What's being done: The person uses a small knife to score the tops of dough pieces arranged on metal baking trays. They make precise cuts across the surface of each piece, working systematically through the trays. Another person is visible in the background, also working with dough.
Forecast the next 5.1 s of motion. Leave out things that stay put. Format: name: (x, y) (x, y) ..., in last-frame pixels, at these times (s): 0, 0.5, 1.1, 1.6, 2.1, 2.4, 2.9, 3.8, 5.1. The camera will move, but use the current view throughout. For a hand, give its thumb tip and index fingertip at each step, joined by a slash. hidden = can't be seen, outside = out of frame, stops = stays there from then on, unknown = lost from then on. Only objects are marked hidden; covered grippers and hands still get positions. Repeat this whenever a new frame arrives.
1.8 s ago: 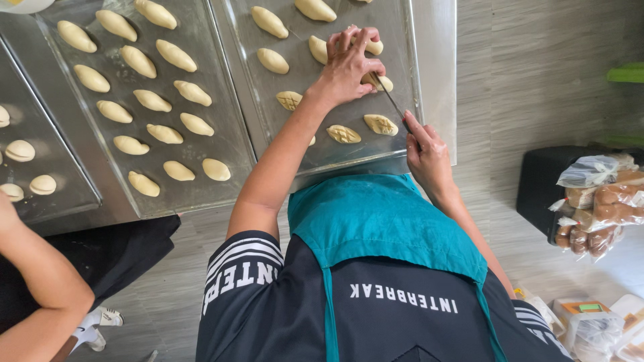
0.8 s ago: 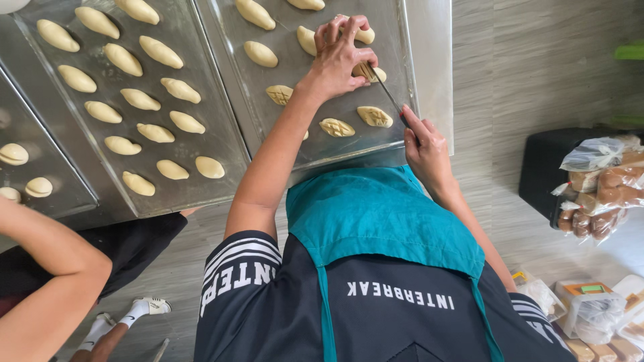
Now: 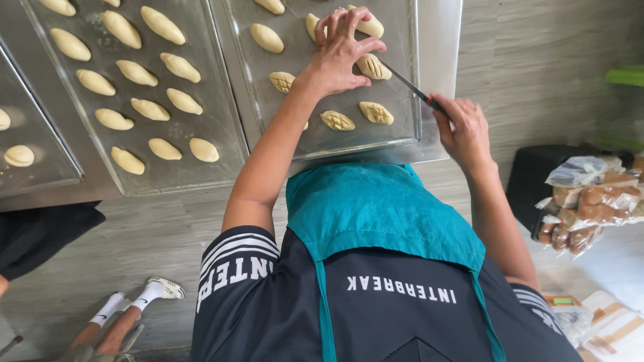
small knife with black and red handle: (413, 88) (405, 61) (427, 76) (433, 82) (419, 57) (435, 63) (411, 59) (419, 71) (403, 56)
oval dough piece: (370, 25) (370, 25) (370, 25) (370, 25) (370, 25) (387, 30) (382, 34) (385, 35) (388, 40)
left hand: (366, 88)/(379, 53) (380, 78)/(384, 57) (379, 80)/(385, 61) (378, 80)/(385, 61) (373, 42)/(377, 4) (382, 38)/(374, 18) (376, 45)/(380, 8) (376, 53)/(385, 23) (374, 54)/(384, 34)
right hand: (437, 113)/(433, 97) (427, 71)/(416, 57) (454, 89)/(443, 75) (463, 94)/(452, 81) (438, 84)/(437, 64) (449, 87)/(449, 69) (426, 82)/(423, 62) (434, 97)/(431, 77) (413, 76)/(410, 54)

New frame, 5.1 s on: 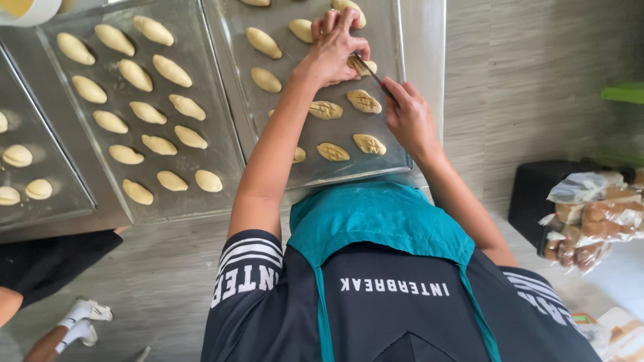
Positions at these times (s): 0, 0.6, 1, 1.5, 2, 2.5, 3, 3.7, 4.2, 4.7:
small knife with black and red handle: (378, 80) (418, 86) (391, 61) (430, 72) (375, 67) (407, 82) (344, 87) (326, 95) (353, 103) (322, 83)
oval dough piece: (363, 66) (367, 65) (372, 65) (368, 66) (366, 67) (358, 50) stops
oval dough piece: (310, 62) (310, 62) (310, 62) (310, 62) (310, 62) (310, 62) (310, 62) (300, 62) (298, 53) (291, 56)
left hand: (355, 79)/(362, 62) (360, 87)/(371, 54) (367, 78)/(367, 60) (363, 80)/(362, 62) (361, 79)/(361, 62) (337, 77)/(339, 39) (314, 79)/(317, 41) (310, 76)/(318, 53) (323, 76)/(311, 34) (308, 73)/(316, 54)
right hand: (388, 98)/(384, 78) (438, 106)/(433, 91) (410, 69)/(396, 56) (457, 81)/(445, 72) (397, 77)/(381, 62) (432, 94)/(422, 81) (367, 123)/(360, 96) (341, 129)/(334, 103) (364, 134)/(361, 110) (339, 112)/(331, 87)

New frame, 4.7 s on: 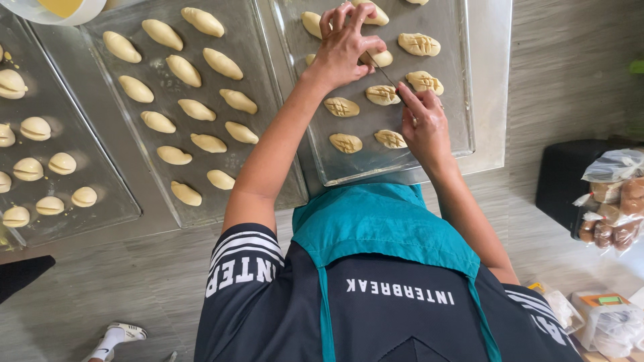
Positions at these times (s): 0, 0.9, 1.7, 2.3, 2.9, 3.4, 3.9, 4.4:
small knife with black and red handle: (390, 81) (393, 83) (408, 88) (388, 76) (437, 56) (412, 43) (451, 52) (422, 52)
oval dough piece: (378, 58) (375, 58) (374, 57) (377, 62) (398, 51) (399, 47) stops
left hand: (369, 73)/(379, 52) (369, 75)/(377, 52) (372, 75)/(379, 50) (370, 75)/(376, 55) (393, 74)/(400, 37) (397, 63)/(400, 43) stops
right hand: (407, 111)/(401, 86) (414, 119)/(407, 96) (430, 127)/(423, 103) (408, 109)/(401, 84) (471, 71)/(462, 56) (437, 51)/(422, 40) (489, 68)/(476, 54) (451, 64)/(435, 50)

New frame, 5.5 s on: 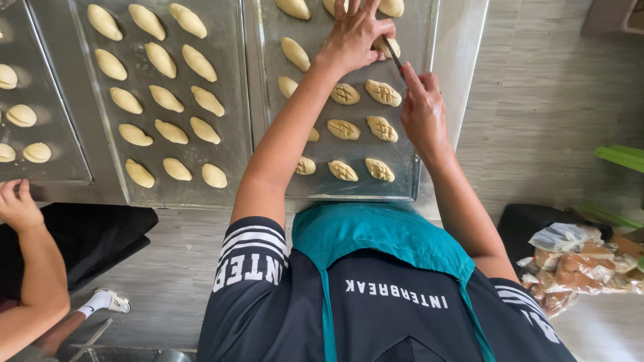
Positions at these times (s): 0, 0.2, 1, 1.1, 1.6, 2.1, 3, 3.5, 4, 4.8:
small knife with black and red handle: (395, 58) (388, 50) (396, 65) (391, 55) (410, 83) (401, 72) (424, 81) (410, 54) (435, 70) (440, 78)
left hand: (380, 57)/(385, 37) (381, 55)/(384, 35) (379, 57)/(382, 36) (380, 57)/(383, 36) (380, 58)/(391, 28) (378, 63)/(385, 37) (376, 72)/(390, 35) (381, 63)/(387, 42) stops
right hand: (412, 94)/(405, 65) (405, 84)/(397, 53) (414, 103)/(406, 73) (406, 89)/(399, 59) (426, 121)/(423, 92) (416, 108)/(413, 79) (447, 107)/(444, 87) (437, 66)/(425, 55) (461, 83)/(453, 76) (466, 95)/(460, 84)

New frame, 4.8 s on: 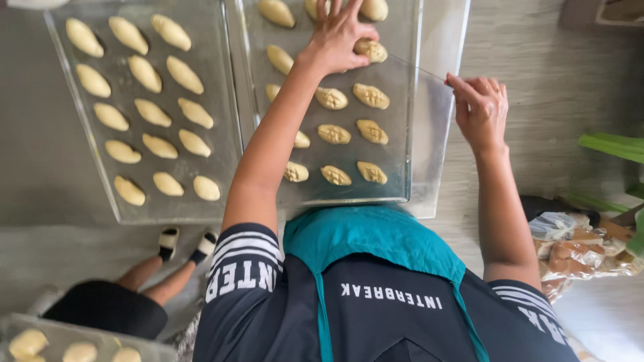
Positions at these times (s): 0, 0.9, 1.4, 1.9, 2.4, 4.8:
small knife with black and red handle: (429, 73) (407, 101) (392, 94) (388, 86) (379, 87) (442, 131)
metal baking tray with scored dough: (331, 95) (331, 95) (331, 95) (331, 95) (331, 95) (380, 49)
oval dough piece: (370, 50) (393, 24) stops
left hand: (365, 64)/(372, 42) (380, 77)/(394, 62) (367, 85)/(369, 72) (365, 74)/(371, 64) (356, 71)/(361, 59) outside
right hand: (456, 88)/(449, 78) (419, 132)/(425, 110) (403, 126)/(408, 104) (391, 119)/(400, 98) (382, 118)/(389, 96) (423, 155)/(426, 150)

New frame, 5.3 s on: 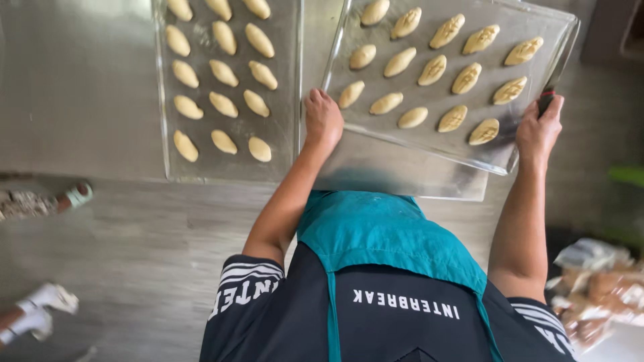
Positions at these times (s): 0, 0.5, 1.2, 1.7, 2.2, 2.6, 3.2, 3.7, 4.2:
small knife with black and red handle: (552, 80) (534, 48) (529, 79) (476, 130) (381, 143) (358, 148) (346, 149) (361, 149) (360, 150)
metal baking tray with scored dough: (440, 72) (434, 68) (391, 69) (370, 95) (375, 111) stops
left hand: (330, 109)/(321, 96) (343, 135)/(333, 116) (309, 146)/(294, 123) (277, 121)/(266, 95) (318, 138)/(304, 114) (344, 149)/(332, 126) (347, 145)/(342, 136) stops
right hand: (536, 105)/(544, 101) (533, 77)/(536, 72) (505, 106)/(512, 100) (461, 155)/(466, 153) (398, 154)/(389, 143) (382, 156)/(368, 150) (369, 156)/(350, 148) (387, 158)/(372, 151) (389, 160)/(373, 152)

